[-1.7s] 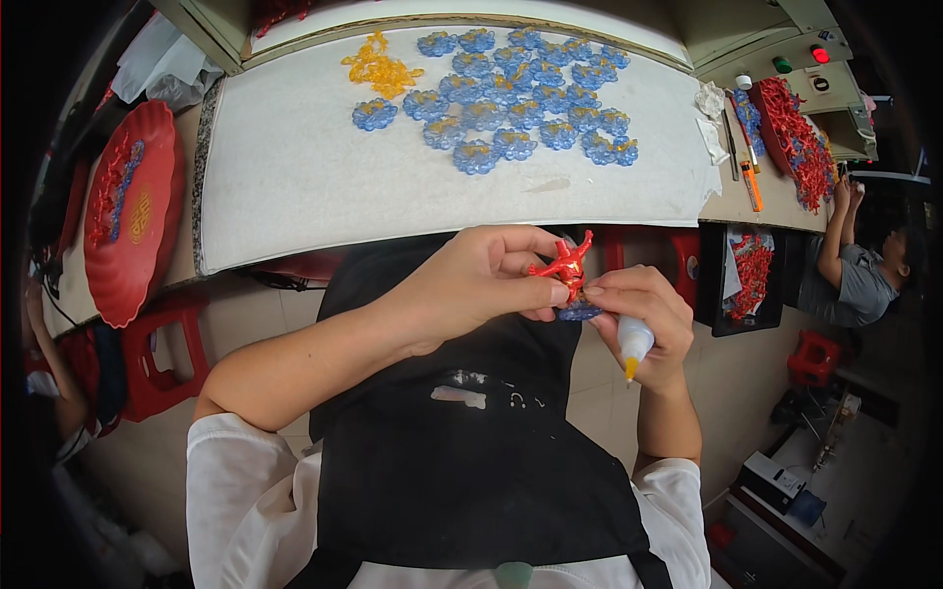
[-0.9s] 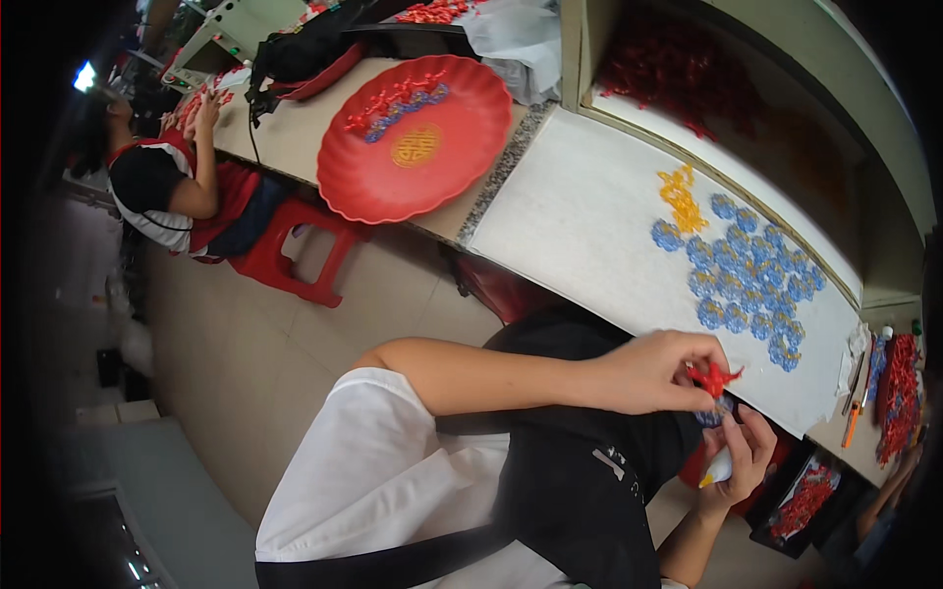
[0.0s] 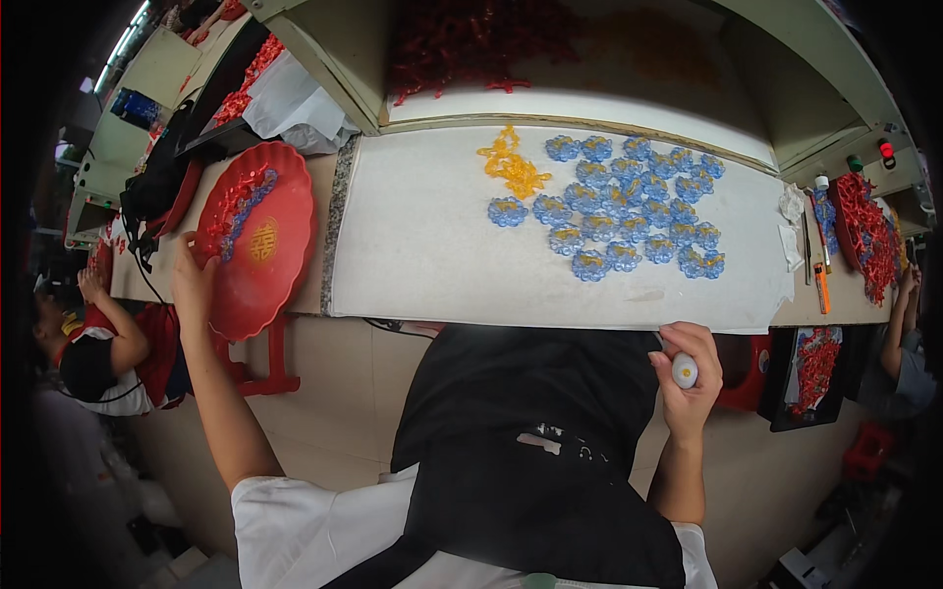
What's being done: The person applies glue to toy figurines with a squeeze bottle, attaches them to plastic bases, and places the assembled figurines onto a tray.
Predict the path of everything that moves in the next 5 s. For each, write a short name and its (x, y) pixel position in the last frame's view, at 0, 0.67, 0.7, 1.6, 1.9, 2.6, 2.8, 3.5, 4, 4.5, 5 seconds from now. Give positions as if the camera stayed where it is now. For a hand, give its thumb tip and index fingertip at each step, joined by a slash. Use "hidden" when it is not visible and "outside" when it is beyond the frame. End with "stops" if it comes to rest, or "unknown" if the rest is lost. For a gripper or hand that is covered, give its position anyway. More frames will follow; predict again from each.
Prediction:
white squeeze glue bottle with yellow tip: (684, 370) (705, 372) (703, 371) (708, 200) (770, 242) (710, 279) (719, 293) (671, 317) (685, 337) (679, 362) (670, 362)
orange lighter: (822, 289) (822, 289) (822, 289) (822, 289) (822, 289) hidden hidden (817, 262) (830, 281) (728, 368) (710, 367)
pile of blue plastic bases: (631, 206) (631, 206) (631, 206) (647, 217) (675, 216) (651, 205) stops
left hand: (210, 254)/(195, 234) (544, 254)/(553, 212) (551, 258)/(561, 210) (626, 292)/(651, 228) (631, 246)/(652, 194) (700, 306)/(708, 268) (716, 318)/(725, 287) (674, 339)/(682, 309) (683, 359)/(692, 324) (676, 381)/(682, 360) (668, 380)/(673, 358)
right hand: (653, 353)/(666, 335) (675, 353)/(688, 335) (675, 351)/(688, 333) (706, 213)/(696, 182) (751, 228)/(756, 210) (808, 225)/(815, 193) (793, 222)/(804, 207) (824, 246)/(829, 237) (819, 297)/(828, 282) (721, 370)/(721, 350) (725, 358)/(695, 363)

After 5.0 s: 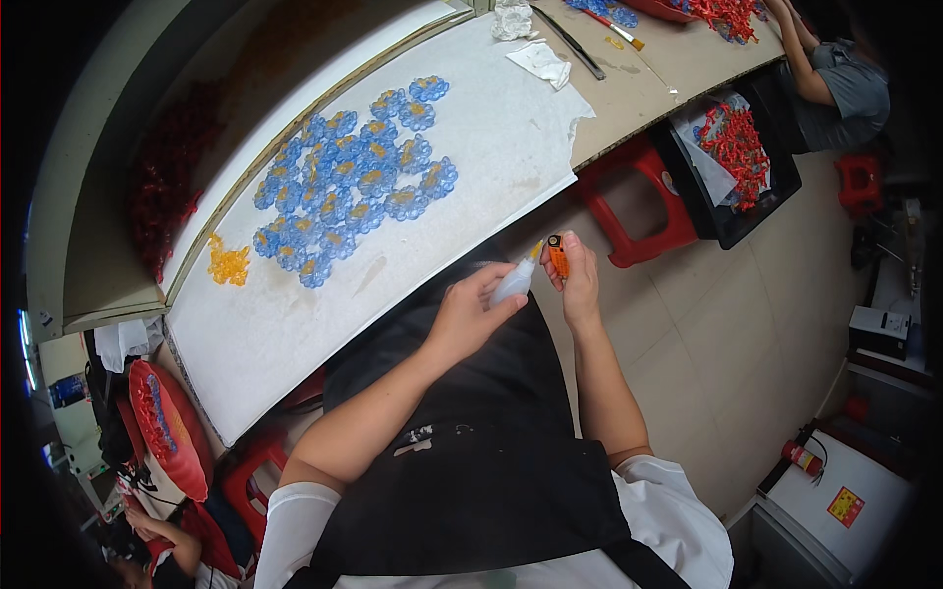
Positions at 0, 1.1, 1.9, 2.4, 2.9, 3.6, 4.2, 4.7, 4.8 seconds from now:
white squeeze glue bottle with yellow tip: (513, 281) hidden (518, 281) (457, 232) (394, 186) (375, 221) (341, 254) stops
orange lighter: (557, 256) (554, 253) (579, 248) (619, 51) (627, 66) stops
crumpled white tissue: (513, 19) (513, 19) (513, 19) (513, 19) (506, 9) (389, 153) (417, 133) (408, 168) (424, 150)
right hand: (572, 231)/(546, 259) (570, 235)/(550, 259) (593, 229)/(572, 241) (617, 58)/(641, 57) (520, 19)/(520, 10) (420, 155)/(414, 150) (429, 140)/(428, 136) (417, 183)/(410, 167) (431, 159)/(423, 145)

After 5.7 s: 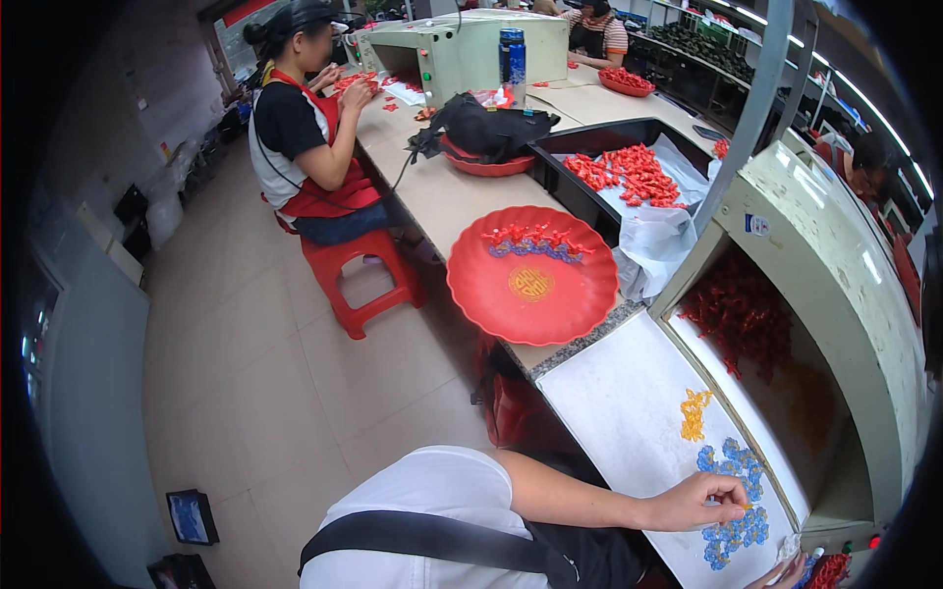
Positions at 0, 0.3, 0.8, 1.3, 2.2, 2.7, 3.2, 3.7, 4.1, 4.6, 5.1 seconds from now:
white squeeze glue bottle with yellow tip: (722, 505) (715, 538) (707, 579) (687, 577) outside outside outside outside outside outside (716, 586)
red toy figurine: hidden hidden hidden hidden (689, 490) (678, 521) (681, 534) (680, 534) (679, 534) (679, 532) (676, 503)
left hand: (739, 513)/(735, 514) (729, 550)/(733, 538) (690, 391)/(691, 385) (715, 353)/(729, 352) (687, 486)/(703, 483) (675, 524)/(686, 518) (676, 541)/(687, 530) unknown
right hand: (783, 559)/(800, 554) (692, 550)/(726, 537) (703, 585)/(718, 575) (684, 581)/(699, 569) outside outside outside outside outside outside (712, 579)/(727, 567)

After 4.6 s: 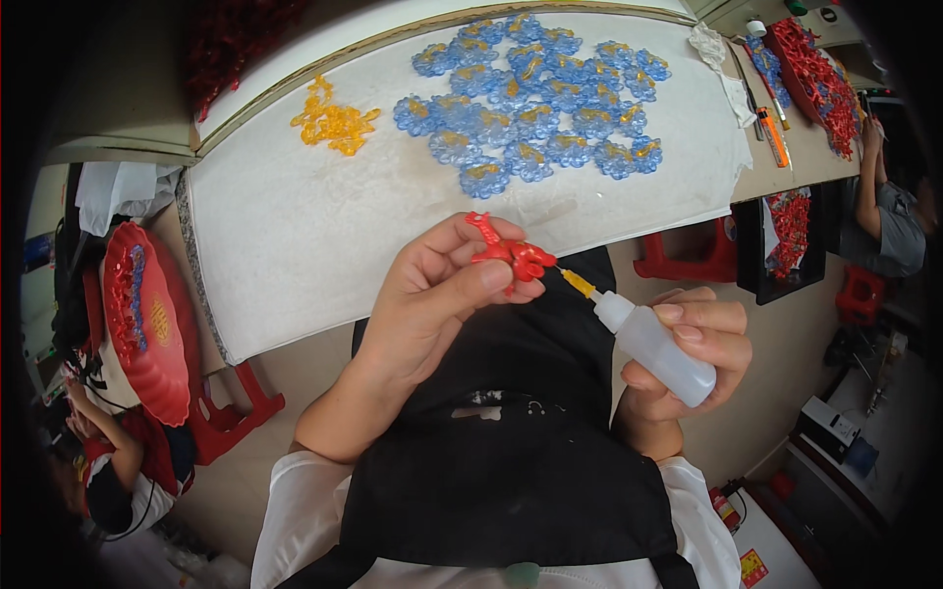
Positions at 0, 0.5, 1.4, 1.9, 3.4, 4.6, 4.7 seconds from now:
white squeeze glue bottle with yellow tip: (654, 348) (689, 188) (683, 274) (676, 325) (653, 365) (635, 347) (628, 345)
red toy figurine: (514, 253) (458, 224) (500, 254) (534, 293) (547, 304) (542, 290) (531, 290)
blue plastic base: (644, 155) (650, 157) (661, 245) (596, 335) (555, 374) (539, 353) (525, 361)
left hand: (497, 267)/(515, 233) (439, 230)/(456, 200) (480, 255)/(507, 231) (520, 298)/(541, 273) (547, 318)/(562, 295) (554, 328)/(565, 283) (547, 331)/(561, 282)
right hand: (603, 371)/(685, 336) (672, 183)/(670, 156) (662, 256)/(663, 225) (608, 318)/(621, 289) (602, 350)/(589, 330) (586, 334)/(572, 315) (586, 337)/(570, 319)

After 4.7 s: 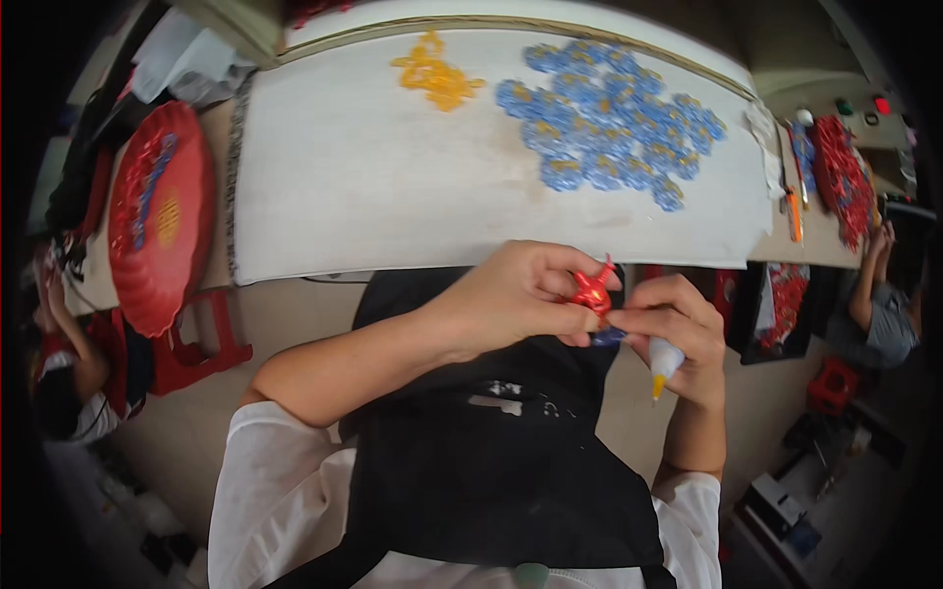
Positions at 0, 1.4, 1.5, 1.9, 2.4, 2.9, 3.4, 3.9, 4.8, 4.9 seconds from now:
white squeeze glue bottle with yellow tip: (665, 356) (656, 334) (656, 332) (671, 357) (691, 317) (729, 366) (692, 383) (686, 381) (711, 380) (738, 347)
red toy figurine: (591, 289) (173, 137) stops
red toy figurine: hidden hidden hidden hidden (579, 173) (582, 257) (597, 273) (599, 274) (597, 270) (575, 247)
blue plastic base: (607, 334) (193, 143) stops
left hand: (601, 327)/(617, 290) (187, 120)/(172, 83) (205, 100)/(187, 61) outside (572, 197)/(586, 172) (582, 272)/(599, 251) (594, 292)/(613, 267) (598, 292)/(616, 268) (589, 261)/(613, 277) (564, 242)/(596, 252)
right hand: (626, 344)/(625, 320) (619, 311)/(631, 287) (618, 310)/(629, 286) (632, 333)/(653, 309) (668, 328)/(702, 279) (722, 410)/(750, 350) (643, 417)/(707, 371) (635, 412)/(701, 372) (657, 406)/(725, 371) (700, 352)/(762, 336)

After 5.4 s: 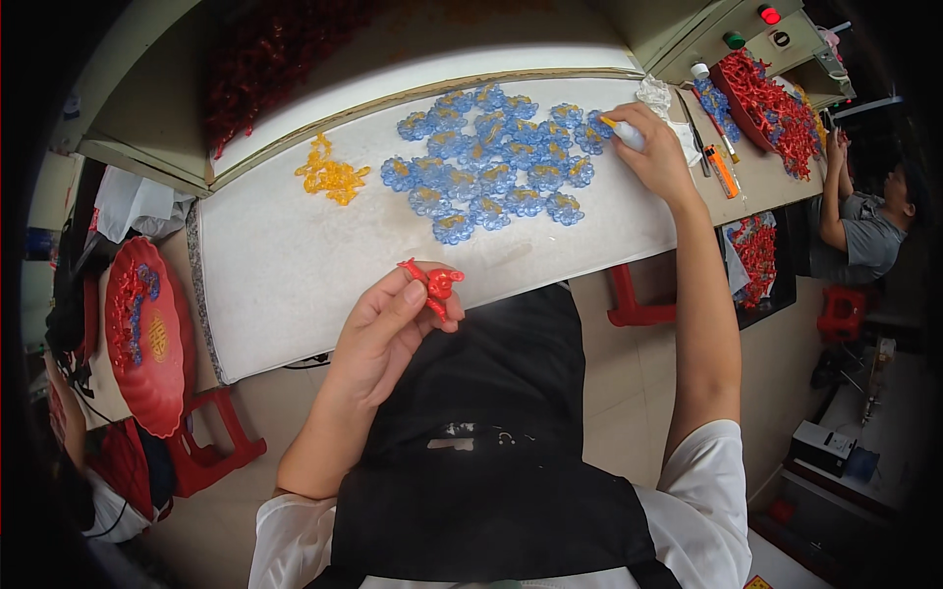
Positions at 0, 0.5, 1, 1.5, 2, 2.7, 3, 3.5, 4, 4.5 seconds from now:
white squeeze glue bottle with yellow tip: (628, 134) (628, 288) (622, 347) (617, 355) (622, 374) (683, 279) (657, 202) (628, 226) (627, 289) (624, 353)
red toy figurine: (436, 284) (481, 291) (507, 328) (511, 334) (518, 343) (498, 309) (451, 299) (449, 297) (482, 304) (505, 329)
blue plastic base: (601, 124) (607, 258) (551, 339) (538, 347) (543, 363) (631, 248) (640, 163) stops
blue plastic base: (579, 171) (579, 171) (579, 171) (579, 171) (579, 171) (579, 171) (579, 171) (601, 201) (608, 255) (560, 342)
left hand: (413, 282)/(452, 274) (456, 286)/(492, 284) (490, 320)/(521, 318) (500, 329)/(528, 328) (507, 336)/(532, 343) (490, 309)/(513, 313) (436, 294)/(466, 298) (432, 291)/(459, 291) (465, 297)/(494, 300) (490, 319)/(516, 322)
right hand: (617, 142)/(610, 119) (614, 274)/(612, 247) (563, 348)/(570, 319) (554, 352)/(555, 325) (568, 366)/(552, 341) (638, 255)/(643, 239) (660, 197)/(655, 174) (618, 234)/(609, 198) (613, 282)/(615, 255) (566, 356)/(563, 330)

